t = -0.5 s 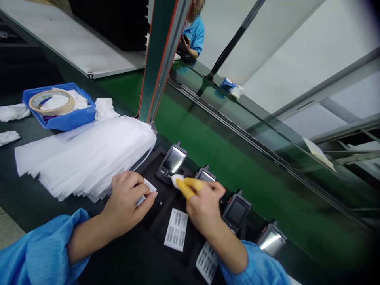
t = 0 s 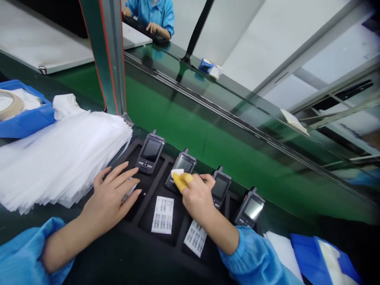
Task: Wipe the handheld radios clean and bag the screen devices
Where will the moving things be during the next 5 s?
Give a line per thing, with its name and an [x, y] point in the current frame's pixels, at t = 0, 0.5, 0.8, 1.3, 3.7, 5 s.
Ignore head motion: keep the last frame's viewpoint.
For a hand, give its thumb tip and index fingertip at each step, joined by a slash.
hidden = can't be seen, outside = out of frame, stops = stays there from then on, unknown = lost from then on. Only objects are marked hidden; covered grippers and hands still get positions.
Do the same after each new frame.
small white wiping cloth: [177, 173] [189, 170] [201, 188] [212, 207] hidden hidden
black handheld radio: [251, 210] [251, 210] [251, 210] [251, 210] [237, 195] [300, 245]
left hand: [135, 190]/[139, 185] [134, 188]/[137, 185] [133, 186]/[135, 185] [135, 182]/[133, 182] [236, 258]/[210, 243] outside
right hand: [185, 184]/[177, 185] [195, 182]/[186, 182] [214, 199]/[202, 192] [218, 213]/[209, 212] [257, 176]/[256, 174] unknown

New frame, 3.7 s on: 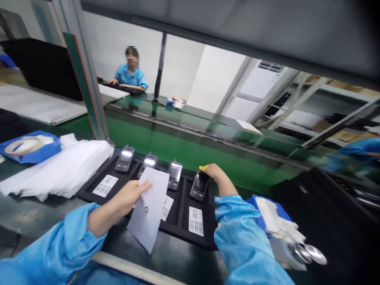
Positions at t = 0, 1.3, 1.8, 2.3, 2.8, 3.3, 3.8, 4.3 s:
black handheld radio: [200, 184] [182, 172] [179, 173] [180, 174] [180, 177] [177, 175] hidden hidden
translucent white bag: [148, 209] [152, 211] [150, 217] [159, 215] [158, 210] [182, 173] [205, 199] [201, 201]
left hand: [155, 183]/[154, 192] [162, 200]/[158, 203] [160, 191]/[168, 188] [167, 195]/[167, 180] [164, 180]/[170, 178] [186, 158]/[191, 167] [211, 186]/[209, 189] [209, 190]/[207, 183]
right hand: [198, 163]/[201, 162] [188, 150]/[187, 150] [182, 151]/[181, 153] [183, 154]/[181, 154] [185, 157]/[182, 157] [191, 190]/[192, 160] [217, 174]/[213, 180] [242, 223]/[242, 226]

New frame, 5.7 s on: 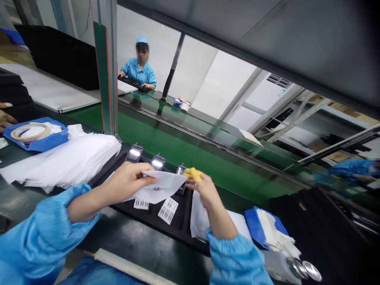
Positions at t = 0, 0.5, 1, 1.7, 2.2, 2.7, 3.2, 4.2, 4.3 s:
black handheld radio: [181, 177] [178, 180] [175, 187] [196, 192] hidden hidden hidden [235, 211] hidden
translucent white bag: [159, 186] [120, 171] [128, 192] [127, 188] [151, 190] [153, 203] [162, 197] [193, 192] [183, 192]
left hand: [158, 180]/[155, 182] [113, 167]/[106, 149] [125, 191]/[141, 182] [137, 183]/[140, 179] [168, 174]/[157, 177] [174, 180]/[166, 179] [178, 183]/[172, 183] [197, 152]/[197, 165] [187, 155]/[189, 162]
right hand: [188, 168]/[183, 172] [179, 162]/[181, 161] [187, 171]/[186, 172] [207, 163]/[203, 164] [250, 119]/[238, 120] [233, 138]/[227, 139] [217, 144]/[212, 145] [196, 170]/[193, 171] [192, 171]/[191, 172]

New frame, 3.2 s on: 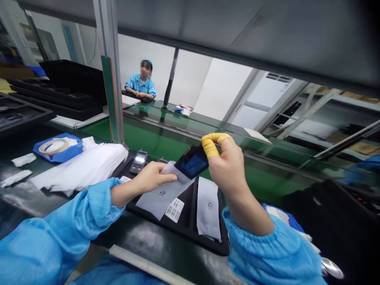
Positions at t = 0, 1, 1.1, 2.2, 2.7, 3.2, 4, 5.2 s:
black handheld radio: [160, 168] [160, 168] [160, 168] [160, 168] [160, 168] [160, 168] [157, 174] [173, 154]
translucent white bag: [164, 191] [194, 187] [188, 190] [177, 198] stops
translucent white bag: hidden hidden hidden [243, 198] [193, 198] [131, 198] [119, 202] [143, 199]
left hand: [178, 178]/[174, 180] [195, 151]/[197, 163] [188, 155]/[191, 162] [196, 176]/[194, 174] [176, 201]/[186, 179] [140, 178]/[135, 181] [125, 189]/[129, 189] [153, 183]/[148, 186]
right hand: [206, 141]/[203, 142] [196, 168]/[195, 170] [194, 170]/[194, 172] [251, 189]/[246, 190] unknown

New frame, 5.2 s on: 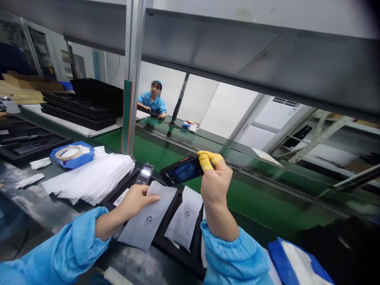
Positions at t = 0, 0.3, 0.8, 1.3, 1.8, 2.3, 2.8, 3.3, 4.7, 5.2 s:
black handheld radio: [182, 170] [182, 176] [179, 179] [176, 179] [179, 178] [183, 183] [179, 183] [165, 183] hidden hidden
translucent white bag: [148, 215] [145, 214] [141, 215] [140, 214] [152, 223] [157, 218] [166, 201] [164, 186] [153, 204] [153, 204]
translucent white bag: hidden hidden hidden hidden hidden hidden hidden hidden [269, 235] [210, 222]
left hand: [160, 198]/[154, 201] [157, 198]/[152, 201] [158, 200]/[154, 203] [158, 200]/[155, 203] [167, 199]/[160, 203] [169, 191]/[169, 186] [174, 170]/[177, 172] [173, 157]/[175, 163] [175, 192]/[174, 185] [168, 206]/[184, 206]
right hand: [200, 154]/[198, 152] [200, 158]/[197, 156] [191, 160]/[187, 159] [186, 159]/[181, 159] [193, 157]/[190, 157] [193, 163]/[191, 163] [187, 163]/[184, 165] [172, 175]/[172, 180] [276, 244]/[276, 247] unknown

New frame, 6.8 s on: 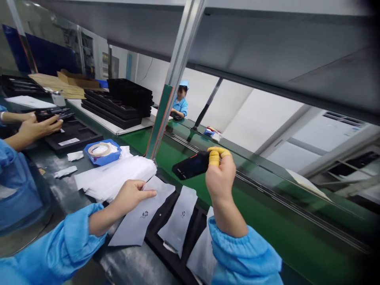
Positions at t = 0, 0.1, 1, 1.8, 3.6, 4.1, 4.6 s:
black handheld radio: [192, 165] [194, 164] [202, 188] [180, 188] hidden hidden hidden
translucent white bag: [142, 212] [145, 212] [152, 219] [167, 192] [214, 154] stops
black foam tray: [189, 236] [189, 236] [189, 236] [189, 236] [215, 197] [222, 167] [244, 172]
left hand: [157, 192]/[146, 197] [161, 193]/[151, 197] [171, 201]/[162, 207] [182, 174]/[179, 183] [198, 196]/[197, 192] [213, 170]/[212, 166] [246, 182]/[239, 177]
right hand: [212, 154]/[207, 151] [223, 150]/[216, 149] [225, 169]/[218, 168] [193, 170]/[191, 167] unknown

